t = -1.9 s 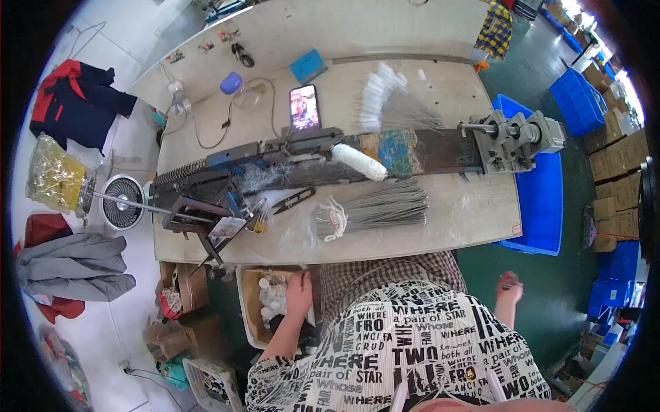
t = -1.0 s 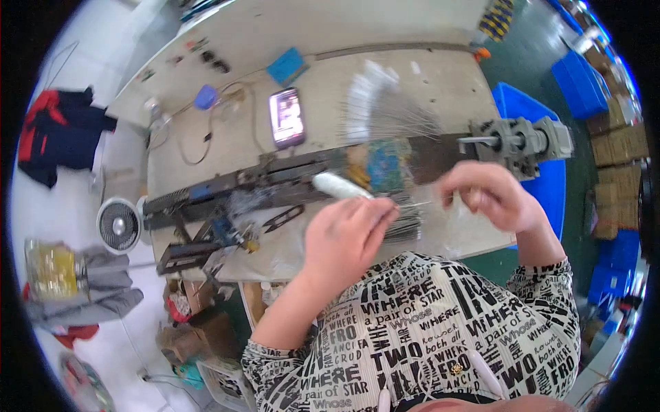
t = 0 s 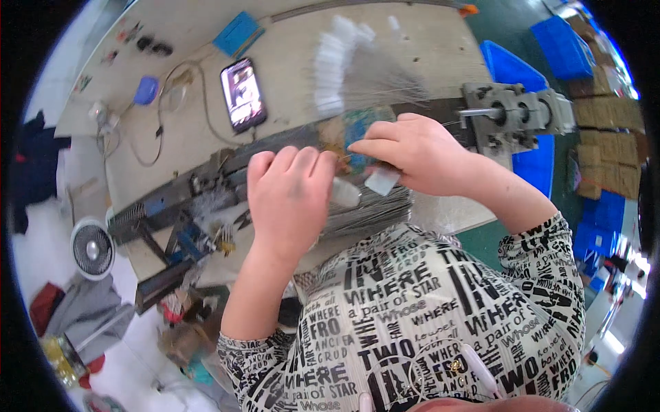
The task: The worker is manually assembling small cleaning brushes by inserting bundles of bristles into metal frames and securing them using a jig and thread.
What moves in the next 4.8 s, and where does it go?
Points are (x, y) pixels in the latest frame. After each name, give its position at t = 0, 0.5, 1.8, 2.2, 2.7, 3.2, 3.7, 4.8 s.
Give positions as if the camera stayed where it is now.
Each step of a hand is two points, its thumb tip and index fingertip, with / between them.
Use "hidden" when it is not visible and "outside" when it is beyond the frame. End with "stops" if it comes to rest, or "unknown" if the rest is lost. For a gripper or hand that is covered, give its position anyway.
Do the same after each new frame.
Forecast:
white-wrapped clamp lever: (344, 193) (312, 195) (305, 188) stops
flat steel plate: (383, 180) (323, 161) (353, 148) (358, 166) (421, 89) (346, 127) (326, 171) (317, 153)
brass bristle holder: (341, 164) (341, 164) (341, 164) (341, 164) (361, 116) (325, 149) (318, 150) (315, 147)
wire brush stem: (438, 118) hidden (391, 132) stops
white bristle tuft: hidden hidden hidden (270, 226) (384, 127) (310, 150) stops
left hand: (329, 166)/(326, 164) (328, 181)/(331, 161) (208, 250)/(216, 248) (262, 234)/(274, 233) (389, 141)/(395, 146) (316, 160)/(337, 158) (276, 156)/(327, 134) (276, 154)/(324, 134)
right hand: (382, 157)/(365, 146) (337, 155)/(312, 150) (352, 159)/(359, 145) (365, 163)/(357, 142) (393, 117)/(377, 104) (341, 140)/(333, 133) (364, 154)/(348, 146) (364, 141)/(356, 137)

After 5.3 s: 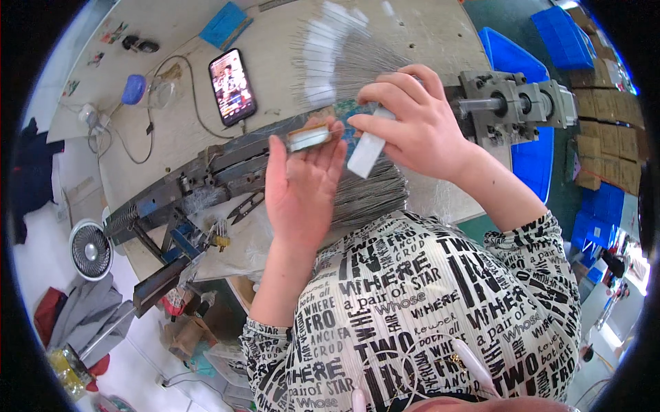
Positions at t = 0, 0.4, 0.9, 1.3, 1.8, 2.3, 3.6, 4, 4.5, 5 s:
white-wrapped clamp lever: (298, 176) (298, 176) (298, 176) (298, 176) (305, 169) (311, 182) (285, 179) (282, 186) stops
flat steel plate: (367, 151) (426, 173) (423, 164) (537, 164) (322, 172) (392, 92) (312, 151) (338, 149) (367, 148) (362, 152)
brass bristle holder: (309, 137) (324, 144) stops
wire brush stem: (349, 123) (349, 123) (349, 123) (349, 123) (349, 123) (352, 78) hidden hidden hidden hidden
wire brush stem: hidden hidden hidden (443, 174) (266, 188) (296, 158) (415, 110) (366, 118) stops
white bristle tuft: (308, 141) (326, 130) (326, 130) (326, 130) (326, 130) (315, 70) hidden hidden hidden hidden
dark crank handle: hidden hidden (177, 298) hidden hidden hidden hidden (205, 303) (201, 316) (207, 305)
left hand: (267, 139)/(319, 121) (275, 198)/(290, 177) (184, 306)/(194, 302) (283, 224)/(275, 197) (237, 223)/(271, 204) (284, 197)/(291, 195) (320, 175)/(311, 164) (217, 238)/(230, 232) (204, 291)/(207, 291) (213, 240)/(223, 233)
right hand: (381, 131)/(368, 122) (416, 178)/(416, 168) (408, 167)/(412, 161) (479, 160)/(472, 147) (317, 182)/(332, 181) (410, 93)/(408, 90) (319, 148)/(304, 141) (365, 171)/(339, 158) (374, 152)/(343, 127) (368, 151)/(340, 129)

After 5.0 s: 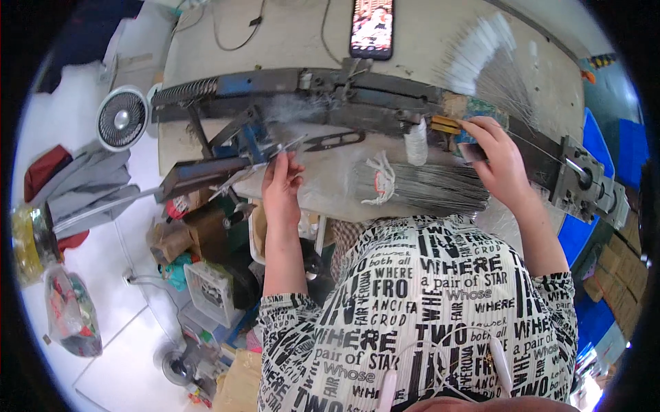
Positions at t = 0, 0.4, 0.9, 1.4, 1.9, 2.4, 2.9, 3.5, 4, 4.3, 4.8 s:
flat steel plate: (471, 151) (456, 155) (511, 118) (471, 109) (465, 111) (458, 113) (458, 114) (479, 145) (497, 187) (496, 183) (511, 182)
brass bristle holder: (447, 125) (449, 153) (485, 114) (458, 117) (458, 111) (458, 110) (457, 109) (456, 112) (451, 130) stops
white bristle tuft: hidden (293, 151) (471, 122) (450, 113) (454, 112) (456, 113) (457, 114) (459, 116) (468, 116) stops
left hand: (279, 156)/(289, 154) (292, 157)/(301, 157) (466, 120)/(469, 128) (433, 101)/(463, 114) (417, 97)/(462, 105) unknown
right hand: (475, 154)/(465, 122) (465, 159)/(460, 143) (498, 121)/(490, 100) (473, 117)/(466, 104) (495, 134)/(489, 122) (496, 137)/(492, 127) (499, 134)/(493, 124) (493, 141)/(494, 130) (494, 191)/(490, 175) (487, 188)/(493, 178) (498, 180)/(502, 176)

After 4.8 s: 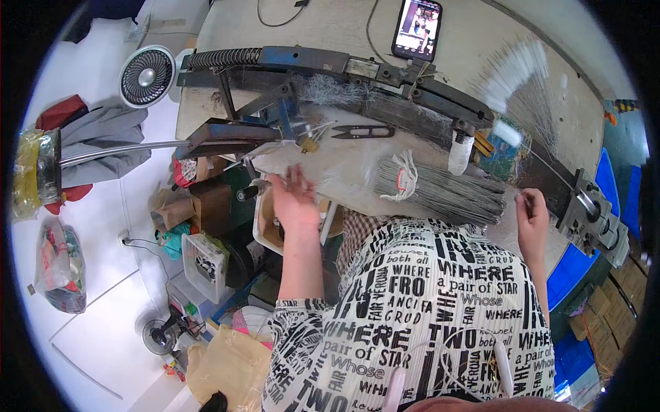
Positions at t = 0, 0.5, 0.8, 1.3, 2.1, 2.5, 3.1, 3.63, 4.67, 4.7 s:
white-wrapped clamp lever: (460, 153) (460, 153) (463, 146) (465, 158) (465, 158) (465, 158) (445, 144) (457, 146) stops
flat steel plate: (527, 205) (582, 236) (462, 155) (532, 154) hidden (481, 152) (481, 139) (493, 151) (534, 120) (531, 120)
brass bristle holder: (483, 145) (483, 145) (483, 145) (483, 145) (483, 145) (483, 145) (483, 145) (483, 145) (517, 112) (515, 114)
wire brush stem: (538, 158) (538, 158) (538, 158) (523, 115) hidden hidden hidden hidden hidden hidden
wire brush stem: hidden (506, 198) (485, 140) (490, 117) (572, 170) (563, 177) (564, 178) (537, 160) stops
white bristle tuft: (507, 133) (507, 133) (507, 133) (506, 80) hidden hidden hidden hidden hidden hidden
left hand: (270, 173)/(283, 169) (432, 170)/(438, 162) (416, 150)/(432, 149) (434, 143)/(438, 149) (517, 172)/(514, 168) (455, 135)/(457, 126) (455, 164)/(447, 143) (304, 134)/(317, 138) (528, 179)/(525, 186) (530, 170)/(527, 179)
right hand: (515, 201)/(519, 198) (559, 199)/(545, 186) (461, 161)/(460, 165) (542, 165)/(544, 163) (633, 169)/(635, 148) (495, 148)/(491, 134) (492, 141)/(480, 122) (501, 156)/(498, 128) (529, 130)/(527, 113) (529, 132)/(527, 115)

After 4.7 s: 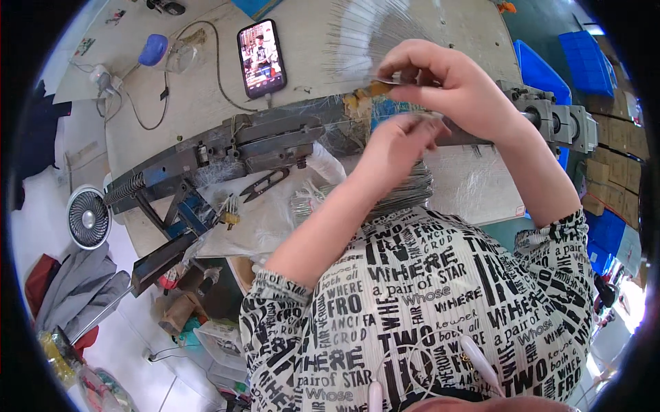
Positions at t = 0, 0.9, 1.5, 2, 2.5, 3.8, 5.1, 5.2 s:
flat steel plate: (397, 81) (368, 122) (362, 119) (358, 117) (418, 149) (572, 243) hidden hidden
brass bristle holder: (368, 92) (361, 113) (359, 115) (356, 112) (360, 118) (364, 128) stops
wire brush stem: (387, 117) (387, 117) (387, 117) (387, 117) (387, 117) (387, 117) (400, 73) hidden
wire brush stem: hidden hidden hidden hidden hidden (457, 223) (384, 149) (420, 135)
white bristle tuft: (436, 117) (353, 116) (361, 115) (357, 116) (372, 117) (401, 114) (358, 71) (365, 74)
left hand: (431, 129)/(437, 136) (317, 116)/(370, 105) (314, 115)/(366, 102) (311, 114)/(363, 103) (321, 112)/(364, 104) (356, 203)/(349, 175) (335, 178)/(338, 178) (355, 170)/(354, 169)
right hand: (402, 95)/(391, 79) (414, 125)/(400, 112) (416, 123)/(405, 114) (409, 117)/(399, 108) (431, 130)/(421, 115) (497, 176)/(501, 176) (448, 89)/(443, 83) (445, 79)/(439, 70)

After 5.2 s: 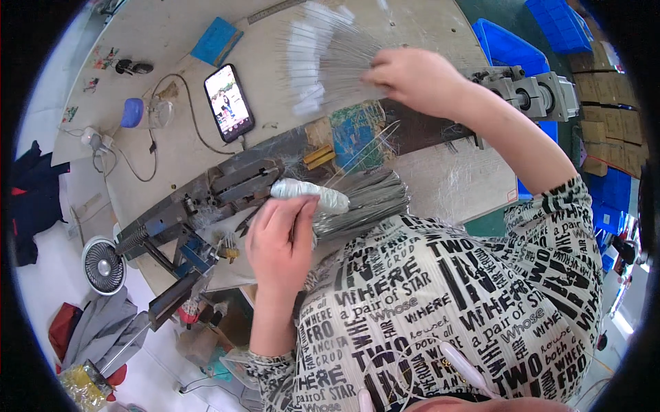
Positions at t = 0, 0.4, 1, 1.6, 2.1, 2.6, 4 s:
flat steel plate: hidden (384, 157) (309, 169) (345, 156) (367, 82) (327, 132) (300, 156)
brass bristle holder: (320, 158) (320, 158) (320, 158) (320, 158) (329, 116) (309, 150) (305, 148)
wire brush stem: (361, 157) (347, 149) (419, 119) (386, 121) stops
white bristle tuft: hidden hidden hidden hidden (398, 157) (312, 149) (308, 152)
left hand: (311, 205)/(311, 203) (333, 164)/(325, 162) (326, 191)/(327, 171) (217, 261)/(229, 253) (372, 170)/(379, 171) (299, 162)/(326, 160) (260, 167)/(306, 136)
right hand: (387, 85)/(380, 77) (379, 147)/(357, 135) (320, 161)/(298, 159) (349, 158)/(324, 145) (357, 119)/(337, 105) (324, 143)/(314, 130) (348, 143)/(334, 139)

